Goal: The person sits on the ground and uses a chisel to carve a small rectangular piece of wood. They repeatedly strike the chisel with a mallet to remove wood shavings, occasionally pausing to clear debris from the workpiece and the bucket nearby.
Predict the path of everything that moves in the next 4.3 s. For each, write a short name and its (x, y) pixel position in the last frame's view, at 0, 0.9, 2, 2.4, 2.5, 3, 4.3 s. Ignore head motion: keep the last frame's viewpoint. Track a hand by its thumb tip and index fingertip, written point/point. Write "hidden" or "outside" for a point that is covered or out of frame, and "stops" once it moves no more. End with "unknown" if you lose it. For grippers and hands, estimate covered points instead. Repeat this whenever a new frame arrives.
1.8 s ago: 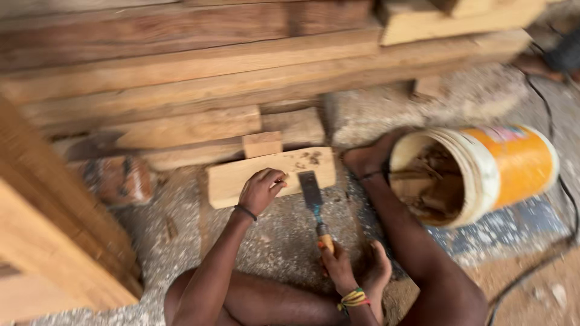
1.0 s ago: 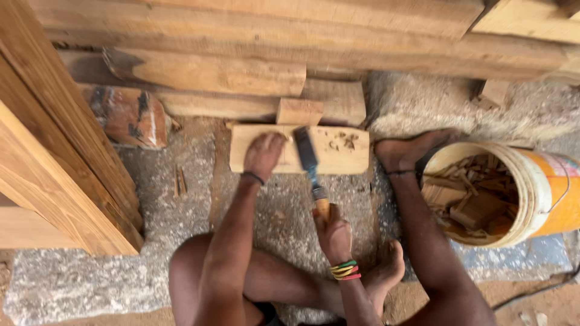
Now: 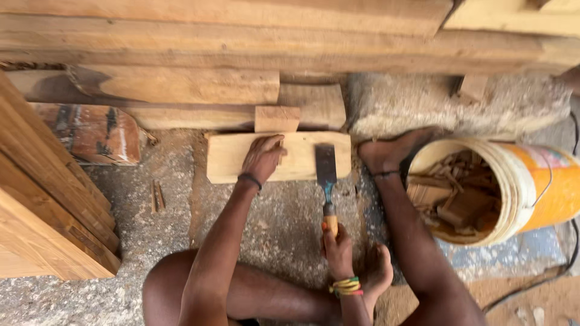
wide chisel with wooden handle: (328, 197) (327, 199) (312, 205) (313, 208) (314, 206) (314, 207) (302, 180)
left hand: (276, 154)/(284, 150) (284, 157)/(273, 137) (341, 200)/(327, 199) (340, 201)/(330, 198) (340, 200)/(329, 198) (340, 201)/(327, 200) (331, 167)/(314, 168)
right hand: (328, 227)/(325, 226) (328, 229)/(326, 236) (424, 118)/(405, 113) (419, 111)/(414, 125) (420, 114)/(412, 122) (410, 106)/(415, 118) (425, 121)/(418, 117)

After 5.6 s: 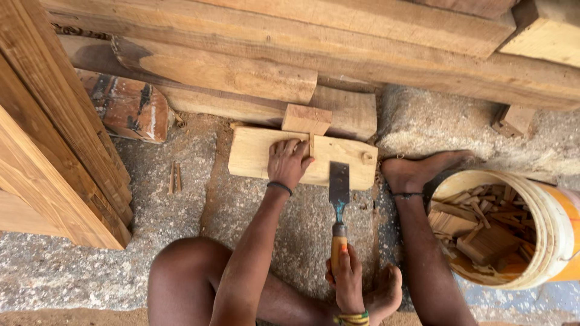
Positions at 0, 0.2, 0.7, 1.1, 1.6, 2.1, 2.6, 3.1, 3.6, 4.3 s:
wide chisel with wooden handle: (339, 217) (342, 214) (328, 211) (328, 205) (325, 202) (319, 190) (352, 197) (339, 212) (339, 218) (329, 216)
left hand: (315, 161)/(304, 142) (324, 166)/(311, 136) (359, 208)/(345, 200) (359, 195)/(339, 195) (357, 195)/(337, 191) (352, 189)/(337, 179) (312, 152)/(302, 138) (313, 163)/(307, 148) (313, 161)/(303, 145) (361, 214)/(350, 208)
right hand: (474, 164)/(449, 154) (476, 165)/(449, 157) (439, 135)/(461, 154) (465, 160)/(443, 144) (464, 153)/(443, 146) (464, 160)/(446, 157) (466, 166)/(453, 164) (469, 157)/(439, 143) (346, 249)/(336, 251) (339, 243)/(328, 253)

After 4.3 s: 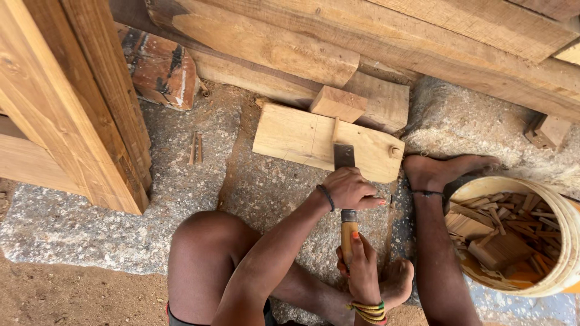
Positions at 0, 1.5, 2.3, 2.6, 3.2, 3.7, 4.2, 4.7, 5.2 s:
wide chisel with wooden handle: (347, 205) (341, 207) (364, 215) (366, 207) (363, 210) (369, 206) (358, 204) (363, 205) (355, 207)
small thin wooden peg: (335, 130) (335, 130) (341, 132) (343, 133) (344, 132) (349, 132) (335, 133) (346, 130) (346, 130)
left hand: (381, 206)/(368, 198) (373, 205)/(356, 200) (336, 151)/(328, 126) (333, 148)/(327, 133) (332, 145)/(324, 130) (335, 151)/(327, 129) (331, 146)/(321, 129) (348, 157)/(335, 124) (391, 212)/(379, 198)
right hand: (357, 233)/(343, 241) (386, 209)/(371, 210) (505, 157)/(478, 150) (507, 161)/(478, 154) (507, 163)/(476, 159) (513, 165)/(480, 162) (505, 161)/(477, 162) (499, 152)/(467, 152) (507, 144)/(472, 152)

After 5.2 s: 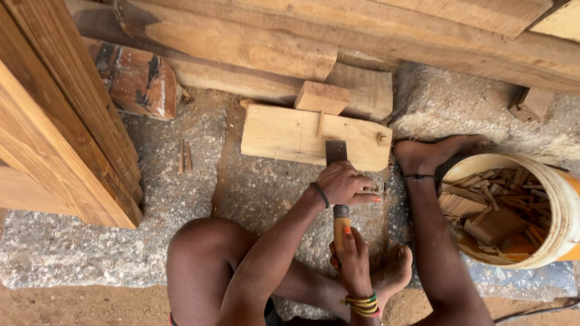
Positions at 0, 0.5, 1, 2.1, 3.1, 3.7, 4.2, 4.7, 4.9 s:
wide chisel with wooden handle: (340, 200) (336, 197) (332, 187) (356, 187) (350, 199) (344, 196) stops
left hand: (375, 201)/(363, 189) (371, 191)/(350, 186) (369, 186)/(348, 177) (350, 148)/(345, 135) (352, 172)/(351, 155) (376, 188)/(359, 189) (373, 185)/(359, 184) (373, 184)/(357, 185) (372, 181)/(358, 180)
right hand: (480, 124)/(450, 135) (485, 137)/(464, 142) (479, 136)/(458, 127) (489, 149)/(466, 141) (488, 144)/(455, 123) (492, 146)/(467, 132) (491, 148)/(461, 131) (493, 147)/(466, 136) (492, 147)/(468, 134)

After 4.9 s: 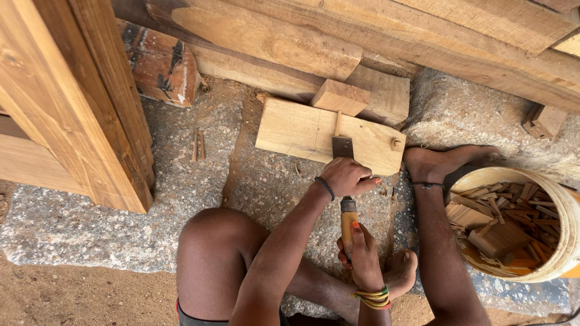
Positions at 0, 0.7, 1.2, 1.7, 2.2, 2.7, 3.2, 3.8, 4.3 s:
wide chisel with wooden handle: (347, 195) (341, 188) (341, 176) (333, 169) (357, 188) (358, 196) (355, 202) (349, 196) (349, 195)
left hand: (377, 183)/(363, 182) (376, 180)/(362, 179) (374, 164)/(357, 166) (366, 161)/(353, 156) (334, 145)/(331, 126) (328, 139)/(321, 126) (335, 142)/(322, 117) (380, 190)/(365, 181) (377, 182)/(361, 179)
right hand: (499, 156)/(474, 142) (492, 155)/(473, 150) (477, 151)/(456, 137) (492, 152)/(467, 142) (502, 156)/(474, 148) (501, 138)/(482, 153) (490, 137)/(477, 154) (495, 150)/(459, 121) (500, 156)/(469, 137)

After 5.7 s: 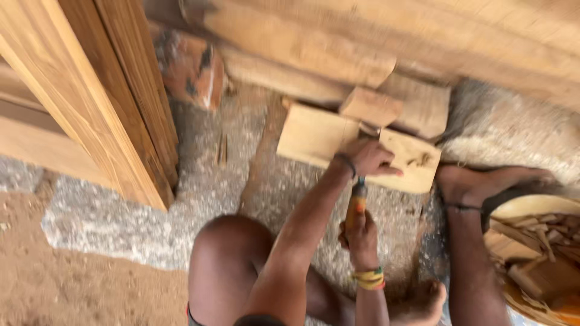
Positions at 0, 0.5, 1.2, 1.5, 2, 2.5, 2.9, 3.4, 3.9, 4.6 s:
wide chisel with wooden handle: (362, 178) (391, 195) (379, 205) (378, 203) (375, 202) (370, 201) (366, 190) (356, 178) (374, 195) (372, 200)
left hand: (399, 173)/(385, 162) (431, 204)/(418, 195) (419, 199)/(403, 192) (418, 197)/(404, 190) (416, 194)/(394, 187) (412, 193)/(390, 184) (408, 185)/(385, 175) (397, 175)/(382, 165) (358, 149)/(350, 125) (356, 149)/(354, 128)
right hand: (547, 173)/(525, 162) (545, 174)/(516, 149) (563, 169)/(541, 169) (559, 176)/(529, 153) (555, 175)/(539, 168) (543, 153)/(532, 164) (548, 175)/(528, 157) (557, 176)/(525, 148) (571, 180)/(540, 168) (563, 177)/(529, 159)

